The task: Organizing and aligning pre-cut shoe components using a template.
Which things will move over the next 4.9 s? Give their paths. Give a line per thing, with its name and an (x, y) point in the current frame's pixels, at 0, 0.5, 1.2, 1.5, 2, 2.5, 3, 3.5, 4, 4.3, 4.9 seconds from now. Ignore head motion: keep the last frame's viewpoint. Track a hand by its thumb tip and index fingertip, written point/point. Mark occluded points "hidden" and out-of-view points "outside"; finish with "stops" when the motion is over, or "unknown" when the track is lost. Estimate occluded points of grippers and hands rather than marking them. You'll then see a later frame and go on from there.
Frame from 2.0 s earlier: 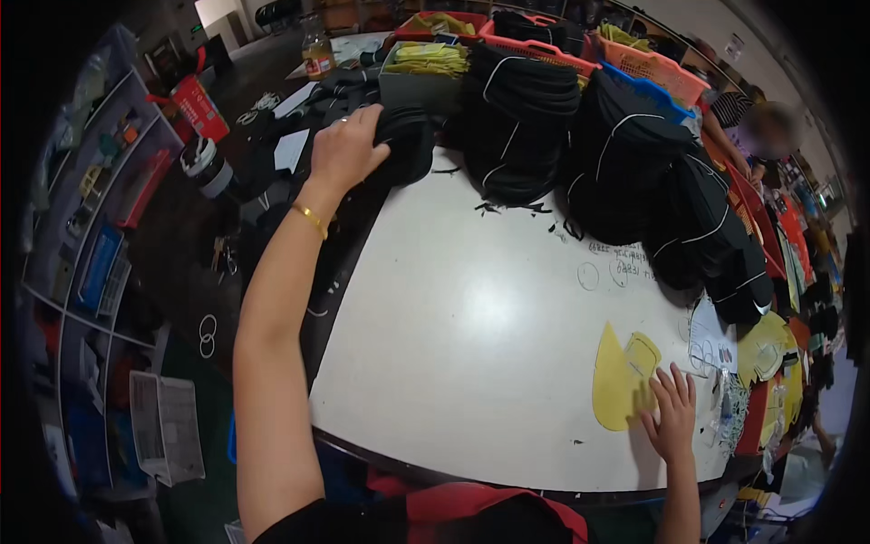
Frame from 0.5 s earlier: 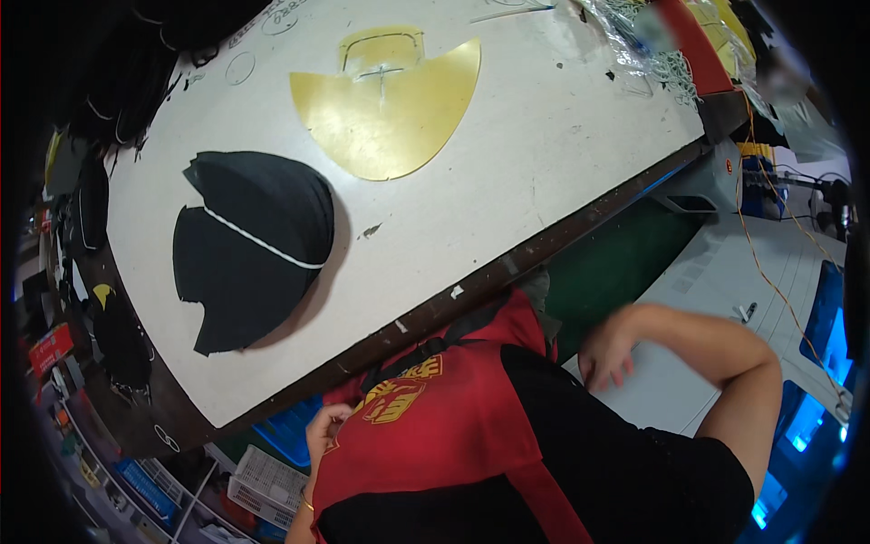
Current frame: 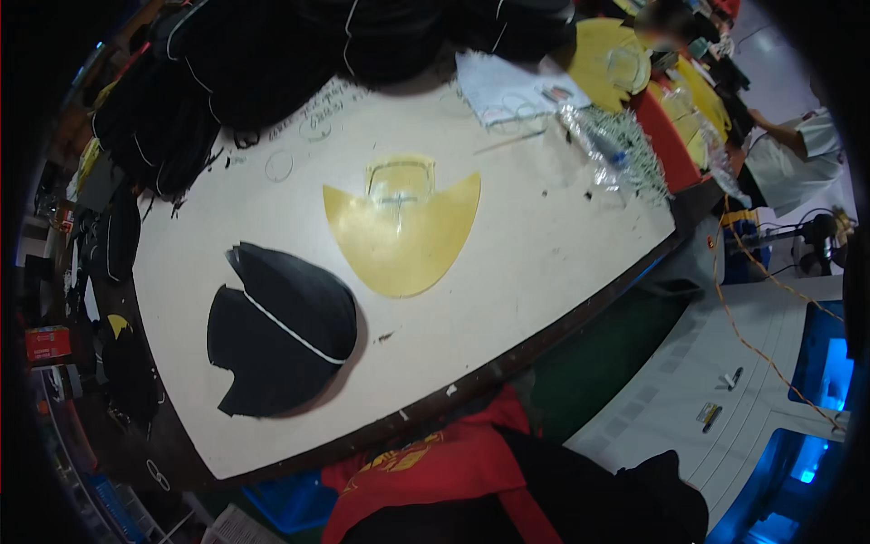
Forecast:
stack of black shoe pieces: (281, 330) (281, 330) (281, 330) (281, 330) (281, 330) (281, 330) (281, 330) (281, 330) (281, 330) (264, 316) (257, 299)
white rubber band: (290, 333) (290, 333) (290, 333) (290, 333) (290, 333) (290, 333) (290, 333) (290, 333) (290, 333) (290, 333) (276, 318)
right hand: (565, 479)/(558, 477) (583, 478)/(573, 477) (566, 462)/(565, 454) (557, 446)/(559, 439) (596, 496)/(597, 493) (566, 481)/(556, 487) (559, 500)/(549, 492) (592, 486)/(586, 482) (284, 253)/(287, 213) (290, 301)/(300, 255) (306, 324)/(299, 320)

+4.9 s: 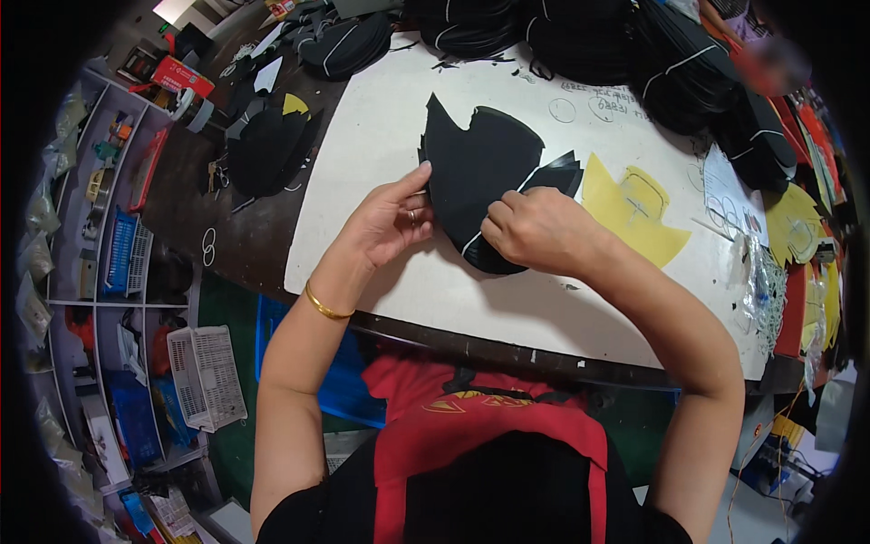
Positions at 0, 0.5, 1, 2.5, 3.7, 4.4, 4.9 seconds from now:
stack of black shoe pieces: (487, 180) (515, 169) (495, 201) (482, 217) (471, 183) (482, 189) (493, 176)
white rubber band: (506, 204) (555, 191) hidden (655, 193) stops
black leather shoe piece: hidden hidden hidden (475, 201) (531, 303) (535, 331) (559, 322)
left hand: (421, 164)/(436, 184) (480, 174)/(488, 172) (463, 175)/(464, 176) (434, 225)/(445, 195) (477, 279)/(483, 188) (445, 263)/(504, 213) (475, 244)/(523, 208)
right hand: (510, 229)/(509, 222) (485, 245)/(489, 237) (599, 209)/(607, 206) (590, 254)/(595, 238) (599, 314)/(593, 289) (574, 405)/(570, 396) (590, 379)/(585, 364)

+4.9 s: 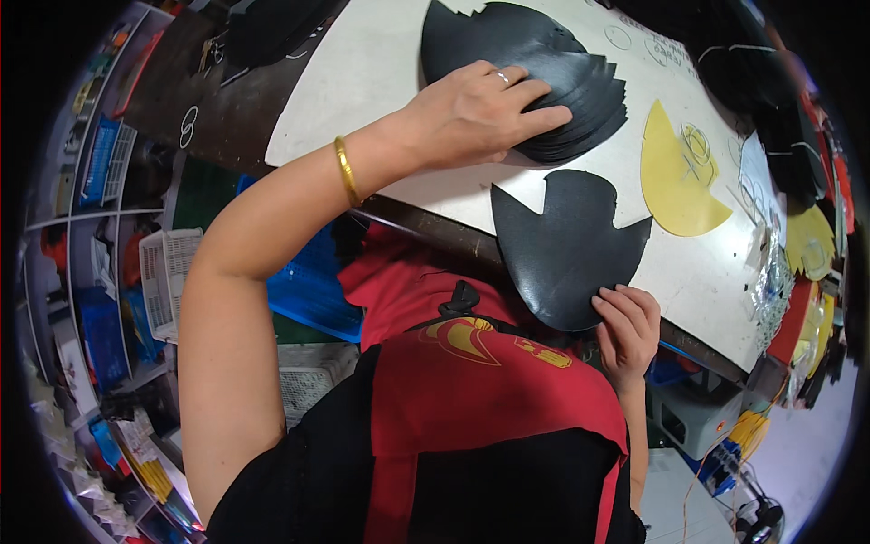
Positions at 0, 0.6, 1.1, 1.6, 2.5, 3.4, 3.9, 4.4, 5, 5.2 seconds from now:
stack of black shoe pieces: (530, 78) (533, 76) (531, 86) (530, 60) (534, 26) (541, 36) (543, 30) (537, 20) stops
yellow plastic template: (681, 177) (681, 177) (681, 177) (681, 177) (681, 177) (681, 177) (681, 178) (699, 162) (613, 160) (610, 157)
black leather shoe piece: (571, 249) (665, 217) (534, 83) (530, 55) (536, 23) (538, 32) (532, 11) (555, 184) (537, 200) (531, 194)
left hand: (496, 142)/(562, 113) (524, 134)/(560, 122) (518, 157)/(553, 155) (544, 124)/(577, 107) outside outside (529, 38)/(546, 29) (542, 260)/(560, 238) (521, 241)/(520, 232) (544, 257)/(547, 248)
right hand: (595, 319)/(596, 300) (711, 242)/(708, 231) (561, 145)/(554, 122) (588, 135)/(596, 108) (663, 206)/(661, 193) (735, 219)/(734, 209) (708, 218)/(725, 206) (741, 214)/(736, 217) (660, 167)/(663, 171) (665, 165)/(661, 163)

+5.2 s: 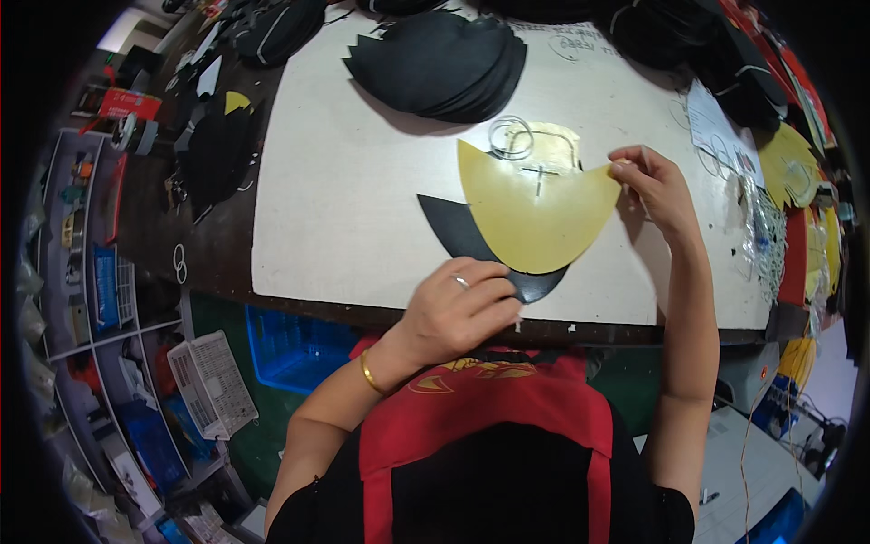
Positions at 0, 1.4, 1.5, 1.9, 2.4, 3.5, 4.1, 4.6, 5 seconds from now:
yellow plastic template: (538, 201) (530, 250) (533, 253) (537, 254) (526, 256) stops
thin silver marking pen: hidden (620, 208) (622, 207) (615, 206) (592, 286) (577, 194) (568, 212) (566, 203) (574, 214)
black leather shoe piece: (489, 248) hidden hidden hidden (551, 236) hidden hidden hidden hidden
left hand: (512, 309)/(509, 303) (513, 304)/(518, 247) (514, 304)/(518, 249) (508, 300)/(517, 256) (502, 304)/(505, 265) stops
right hand: (612, 165)/(609, 163) (597, 218)/(598, 211) (596, 216)/(599, 209) (593, 208)/(598, 205) (577, 247)/(579, 227) (573, 206)/(577, 204) (565, 210)/(559, 192) (567, 210)/(568, 205) (580, 215)/(585, 205)

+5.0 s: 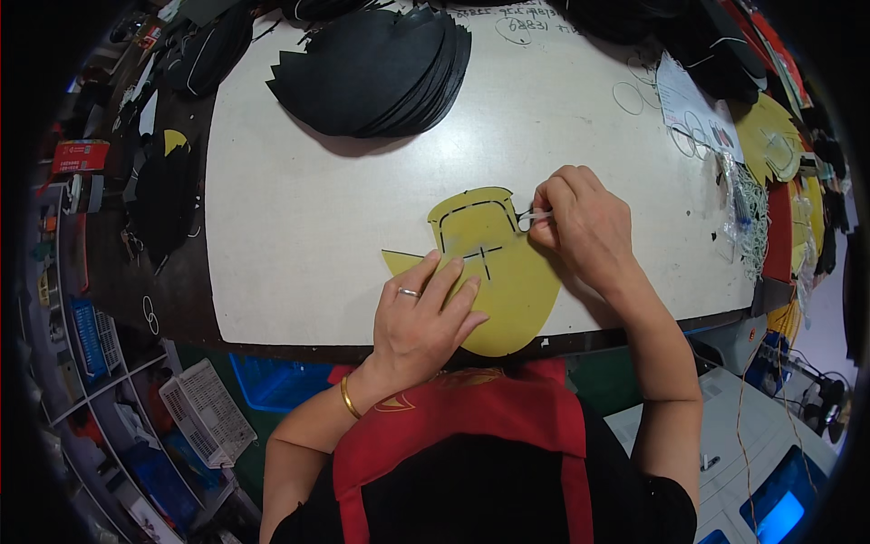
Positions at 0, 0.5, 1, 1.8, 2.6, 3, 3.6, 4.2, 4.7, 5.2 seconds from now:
yellow plastic template: (487, 272) (491, 272) (500, 272) (495, 273) (647, 180) (539, 238) (471, 269) (477, 267) stops
thin silver marking pen: (536, 215) (613, 187) (493, 226) (514, 257) hidden hidden hidden (487, 230) (487, 255) hidden
black leather shoe piece: hidden hidden hidden hidden (357, 64) (435, 258) hidden hidden hidden hidden
left hand: (475, 315)/(472, 280) (479, 312)/(476, 277) (487, 313)/(483, 279) (484, 312)/(479, 276) (372, 135)/(377, 104) (489, 351)/(489, 329) (458, 310)/(458, 265) (471, 316)/(469, 271) stops
right hand: (543, 215)/(547, 204) (659, 165)/(632, 167) (469, 229)/(480, 227) (502, 253)/(525, 259) (694, 182)/(690, 179) (625, 204)/(619, 204) (531, 215)/(542, 213) (475, 219)/(480, 215) (491, 251)/(505, 250) (567, 196)/(575, 191)

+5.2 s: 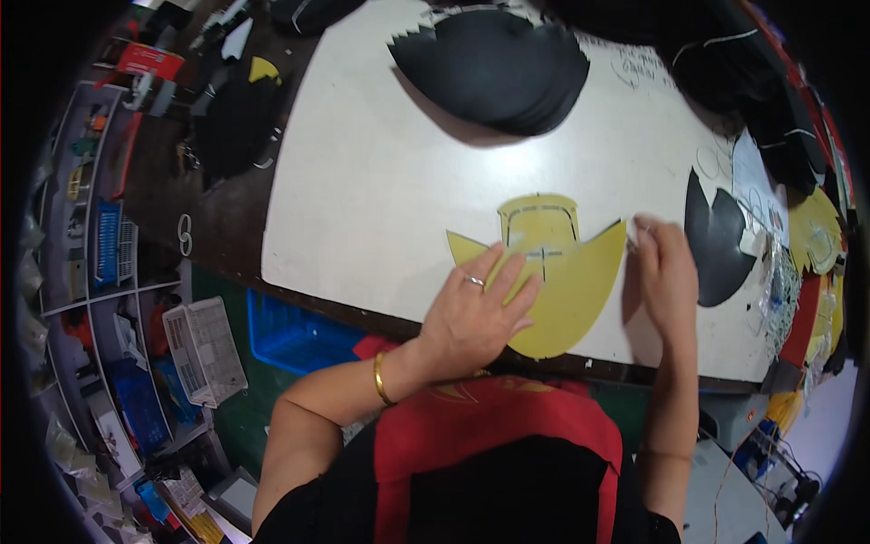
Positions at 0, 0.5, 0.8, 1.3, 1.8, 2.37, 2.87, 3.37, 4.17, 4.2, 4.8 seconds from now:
yellow plastic template: (542, 276) (719, 244) (681, 225) (548, 272) (549, 273) (555, 274) (554, 273) (552, 268) (575, 271) (560, 277) (546, 284)
thin silver marking pen: hidden hidden hidden (636, 252) (636, 253) (569, 205) (592, 253) (621, 262) (657, 274) (659, 274) (623, 286)
black leather shoe piece: hidden (477, 62) (537, 259) hidden hidden hidden hidden hidden (719, 242) stops
left hand: (521, 320)/(535, 277) (467, 132)/(489, 90) (529, 336)/(547, 321) (524, 319)/(536, 268) (524, 317)/(533, 271) (529, 318)/(536, 274) (527, 317)/(535, 274) (523, 308)/(530, 266) (528, 356)/(537, 333) (526, 349)/(536, 323) (517, 323)/(534, 270)
right hand: (634, 234)/(639, 232) (759, 263)/(758, 264) (735, 267)/(730, 259) (609, 247)/(618, 245) (629, 241)/(636, 239) (573, 202)/(581, 207) (580, 255)/(594, 258) (612, 250)/(625, 236) (677, 261)/(672, 255) (650, 261)/(648, 256) (602, 266)/(616, 267)

